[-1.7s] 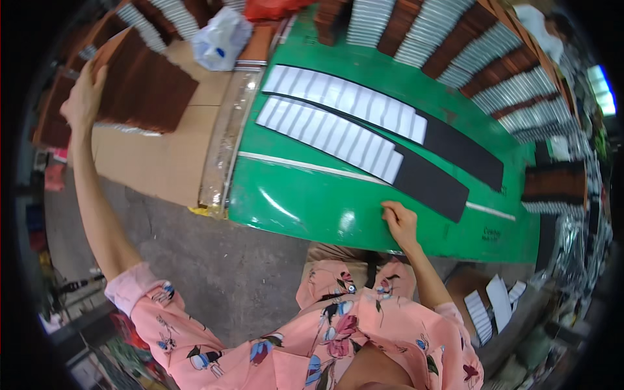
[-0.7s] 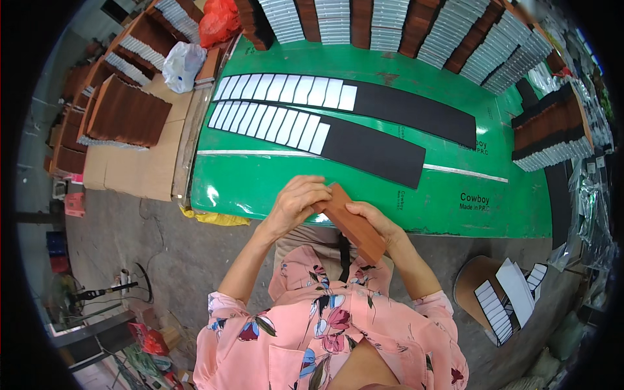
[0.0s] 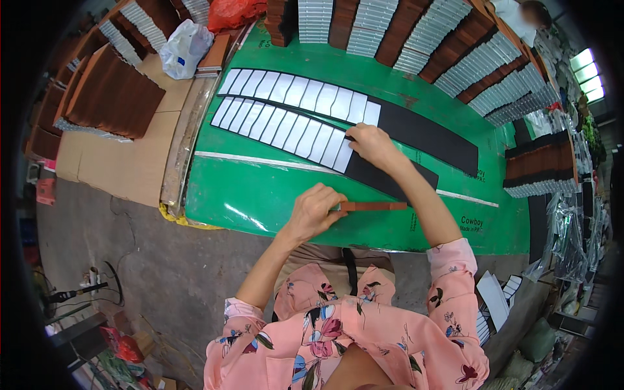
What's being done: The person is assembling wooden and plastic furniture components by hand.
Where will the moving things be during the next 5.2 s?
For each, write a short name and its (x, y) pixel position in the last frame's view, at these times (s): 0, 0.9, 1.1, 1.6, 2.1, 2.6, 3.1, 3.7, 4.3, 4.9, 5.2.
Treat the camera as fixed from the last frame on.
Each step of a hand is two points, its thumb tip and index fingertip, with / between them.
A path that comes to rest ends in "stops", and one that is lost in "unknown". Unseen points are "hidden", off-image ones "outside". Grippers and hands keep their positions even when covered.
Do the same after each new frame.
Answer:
small black foam pad: (353, 139) (363, 135) (377, 158) (362, 205) (352, 208) hidden hidden (352, 208) (348, 209) (341, 208) (342, 207)
left hand: (340, 211)/(341, 200) (343, 180)/(342, 168) (326, 176)/(328, 167) (345, 218)/(339, 202) (346, 216)/(340, 200) unknown
right hand: (351, 143)/(352, 137) (367, 129)/(362, 135) (382, 152)/(379, 155) (362, 209)/(361, 196) (355, 213)/(356, 202) unknown

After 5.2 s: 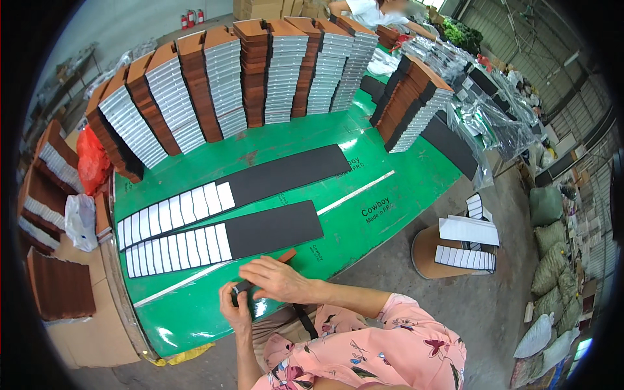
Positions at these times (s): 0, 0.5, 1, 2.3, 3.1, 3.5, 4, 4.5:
brown wooden panel with metal edge: (266, 272) (257, 279) (250, 292) (256, 298) (280, 267) (280, 254) (285, 249) (285, 249)
small black foam pad: (245, 286) (243, 287) (235, 297) (240, 304) (249, 289) (246, 281) stops
stack of wooden panels with black pads: (409, 103) (409, 103) (414, 107) (389, 80) (375, 87) stops
left hand: (243, 293)/(236, 285) (244, 302)/(214, 287) (240, 308)/(211, 298) (241, 310)/(223, 301) (258, 296)/(235, 280) (254, 282)/(235, 266) (138, 331)/(128, 330) (96, 334)/(96, 331)
right hand: (259, 290)/(248, 273) (392, 173)/(414, 167) (382, 153)/(416, 148) (360, 126)/(390, 116) (354, 142)/(354, 137) (278, 205)/(281, 207) (205, 267)/(203, 271) (117, 294)/(118, 296)

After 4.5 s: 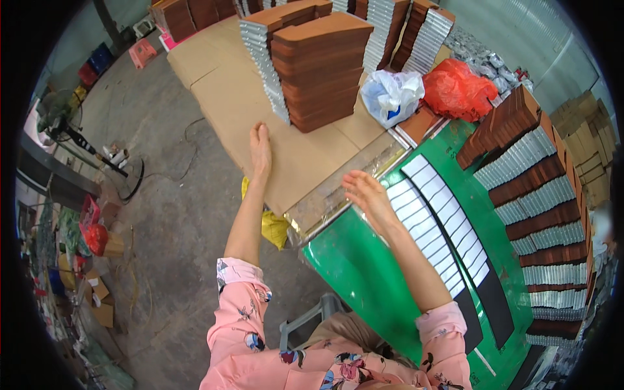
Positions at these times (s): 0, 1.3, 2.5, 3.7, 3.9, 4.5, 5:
double stack of wooden panels with metal edges: (307, 66) (304, 76) (314, 140) (313, 115) stops
left hand: (260, 128)/(258, 124) (252, 122)/(268, 124) (284, 182)/(280, 162) (288, 169)/(281, 161) (287, 167)/(279, 162) (285, 161)/(277, 156) (287, 160)/(275, 157)
right hand: (357, 179)/(347, 175) (342, 122)/(336, 124) (386, 204)/(374, 199) (368, 348)/(360, 341) stops

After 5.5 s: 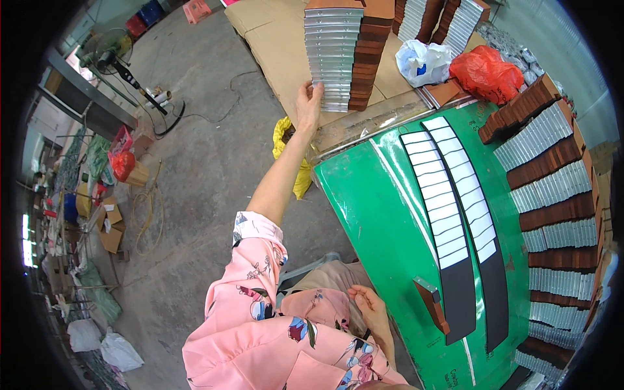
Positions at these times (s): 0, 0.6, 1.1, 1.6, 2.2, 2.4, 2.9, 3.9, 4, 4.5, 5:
left hand: (322, 84)/(310, 81) (321, 87)/(312, 75) (327, 73)/(316, 77) (318, 67)/(306, 70) (326, 63)/(318, 61) (326, 49)/(318, 59) (323, 45)/(310, 39) (406, 208)/(417, 192) (406, 274)/(431, 254) (413, 293)/(428, 282) (416, 296)/(430, 283)
right hand: (356, 297)/(353, 287) (356, 296)/(353, 287) (355, 296)/(352, 287) (355, 296)/(351, 287) (354, 296)/(350, 287) (354, 296)/(351, 287) (355, 295)/(350, 287) (369, 318)/(367, 314) (387, 331)/(387, 328) (451, 332)/(460, 328) (455, 315)/(460, 309)

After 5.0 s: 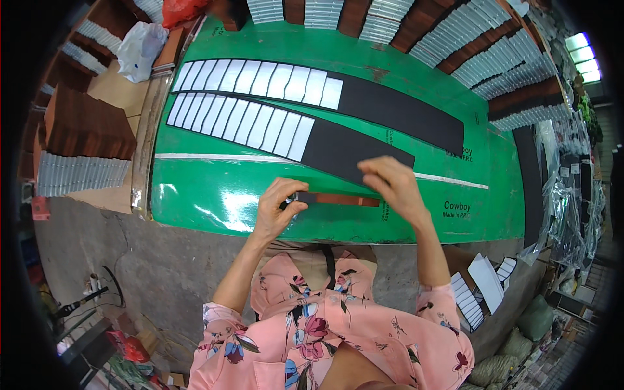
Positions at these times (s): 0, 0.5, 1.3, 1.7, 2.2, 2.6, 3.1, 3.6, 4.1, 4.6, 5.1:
small black foam pad: hidden hidden (345, 89) (352, 70) (400, 125) (390, 198) (373, 202) stops
left hand: (308, 206)/(304, 185) (314, 206)/(310, 185) (296, 180)/(300, 165) (312, 125)/(304, 113) (264, 112)/(265, 105) (325, 235)/(334, 225) (349, 221)/(357, 205) stops
right hand: (367, 178)/(365, 167) (347, 81)/(345, 79) (349, 80)/(348, 81) (357, 65)/(355, 67) (400, 127)/(392, 119) (394, 203)/(392, 192) (379, 210)/(378, 197) (378, 209)/(377, 195) unknown

